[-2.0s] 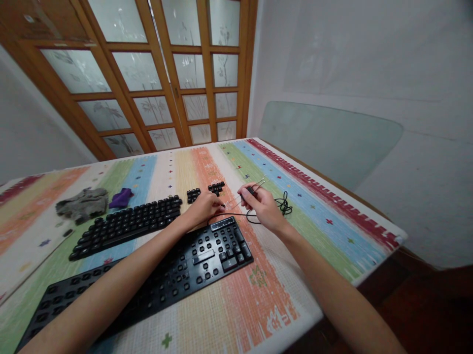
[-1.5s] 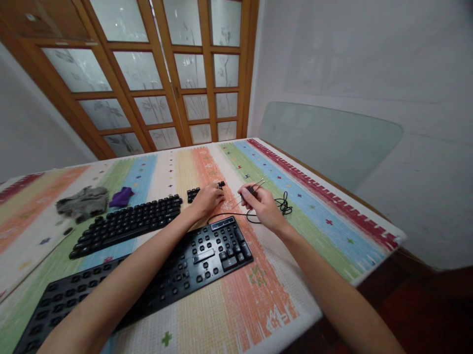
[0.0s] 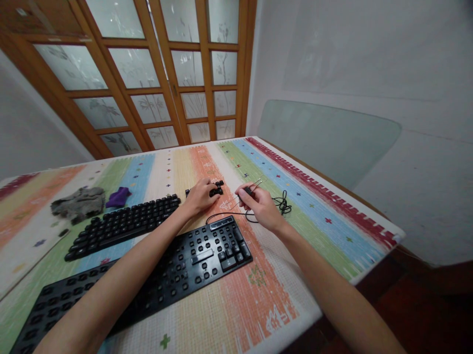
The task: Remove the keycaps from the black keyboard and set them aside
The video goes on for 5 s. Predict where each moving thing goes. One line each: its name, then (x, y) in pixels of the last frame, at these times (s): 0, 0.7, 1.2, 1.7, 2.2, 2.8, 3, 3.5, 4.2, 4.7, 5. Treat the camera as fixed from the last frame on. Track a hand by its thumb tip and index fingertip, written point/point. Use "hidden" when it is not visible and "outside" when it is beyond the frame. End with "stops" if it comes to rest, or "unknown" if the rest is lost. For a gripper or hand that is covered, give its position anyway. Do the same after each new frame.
wire keycap puller with black handle: (249, 191) (247, 193) (247, 192) (247, 193) (247, 194) (246, 193) (246, 193) (242, 197) (234, 211) (232, 218) (231, 231)
left hand: (218, 195)/(218, 193) (215, 194)/(218, 193) (219, 194)/(223, 191) (221, 192)/(222, 192) (216, 197)/(213, 191) (217, 195)/(214, 190) (217, 196)/(214, 190) (189, 194)/(189, 191) (205, 208)/(203, 208) (204, 208)/(204, 207) (206, 223)/(209, 219)
right hand: (239, 190)/(236, 196) (237, 192)/(236, 198) (236, 192)/(236, 198) (237, 192)/(235, 198) (236, 193)/(235, 198) (236, 194)/(235, 199) (236, 193)/(236, 199) (231, 199)/(233, 204) (223, 218)/(226, 222) (222, 228)/(224, 229) (221, 249)/(224, 249)

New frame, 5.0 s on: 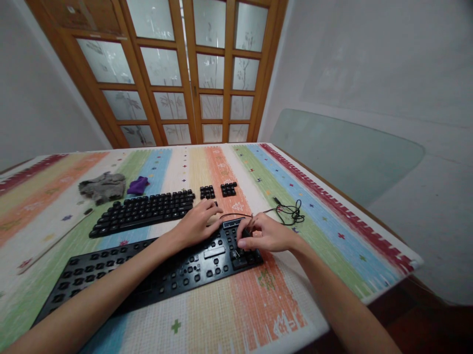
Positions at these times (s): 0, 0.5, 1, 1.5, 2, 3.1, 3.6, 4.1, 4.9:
wire keycap puller with black handle: (248, 231) (241, 242) (233, 227) (240, 223) (242, 225) (260, 203) (257, 207) (253, 222) (259, 231)
black keycap: hidden hidden hidden (229, 245) (228, 251) (222, 198) hidden hidden hidden
left hand: (221, 220)/(223, 217) (224, 249)/(229, 251) (224, 251)/(227, 253) (229, 262)/(232, 241) (231, 260)/(225, 256) (228, 201)/(224, 204) (225, 200)/(222, 206) (227, 213)/(225, 215) (227, 230)/(227, 225)
right hand: (238, 246)/(239, 247) (229, 266)/(232, 261) (223, 237)/(227, 241) (231, 233)/(232, 237) (231, 240)/(234, 243) (250, 206)/(247, 213) (245, 214)/(244, 220) (242, 239)/(244, 237) (249, 254)/(247, 247)

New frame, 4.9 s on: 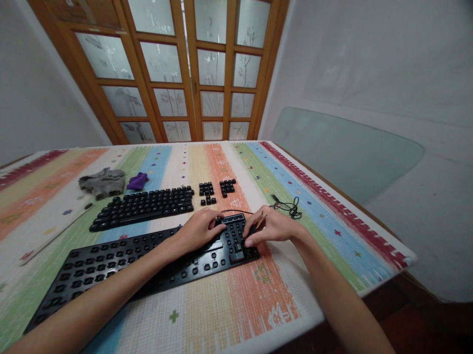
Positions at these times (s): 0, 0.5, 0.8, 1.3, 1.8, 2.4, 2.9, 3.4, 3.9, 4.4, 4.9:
wire keycap puller with black handle: (256, 226) (246, 233) (236, 227) (231, 220) (244, 214) (247, 212) (249, 207) (244, 214) (240, 216) (246, 206) (245, 205)
black keycap: hidden hidden hidden hidden (232, 237) (233, 234) (236, 230) (232, 238) (232, 230) (231, 223) (227, 221)
left hand: (225, 226)/(225, 221) (225, 226)/(225, 221) (225, 226)/(225, 223) (224, 226)/(225, 223) (238, 252)/(242, 222) (237, 244)/(235, 225) (237, 237)/(239, 229) (239, 247)/(236, 239) (228, 241)/(233, 240) (229, 230)/(232, 232) (229, 223)/(231, 225)
right hand: (246, 248)/(244, 242) (237, 260)/(233, 249) (228, 248)/(230, 243) (226, 233)/(224, 235) (238, 222)/(237, 226) (245, 218)/(237, 221) (243, 210)/(239, 216) (238, 219)/(236, 230) (231, 222)/(233, 230) (236, 207)/(237, 216) (234, 206)/(238, 216)

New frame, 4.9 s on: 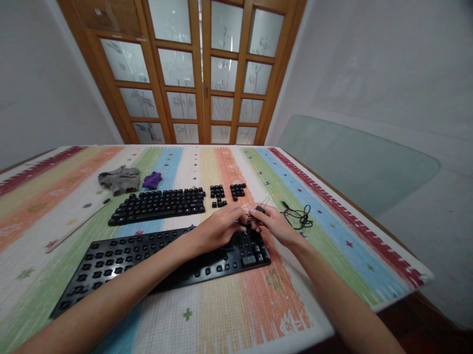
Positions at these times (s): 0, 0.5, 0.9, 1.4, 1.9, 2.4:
wire keycap puller with black handle: (259, 209) (266, 205) (266, 206) (267, 206) (266, 214) (273, 229)
black keycap: (243, 224) (241, 211) (241, 204) (240, 197) stops
left hand: (243, 226)/(245, 228) (241, 209)/(242, 208) (239, 208)/(240, 209) (240, 199)/(242, 203) (240, 199)/(242, 200) (240, 232)/(245, 229)
right hand: (249, 210)/(251, 220) (256, 204)/(256, 211) (254, 205)/(255, 213) (256, 205)/(258, 214) (253, 220)/(254, 220) (263, 240)/(262, 236)

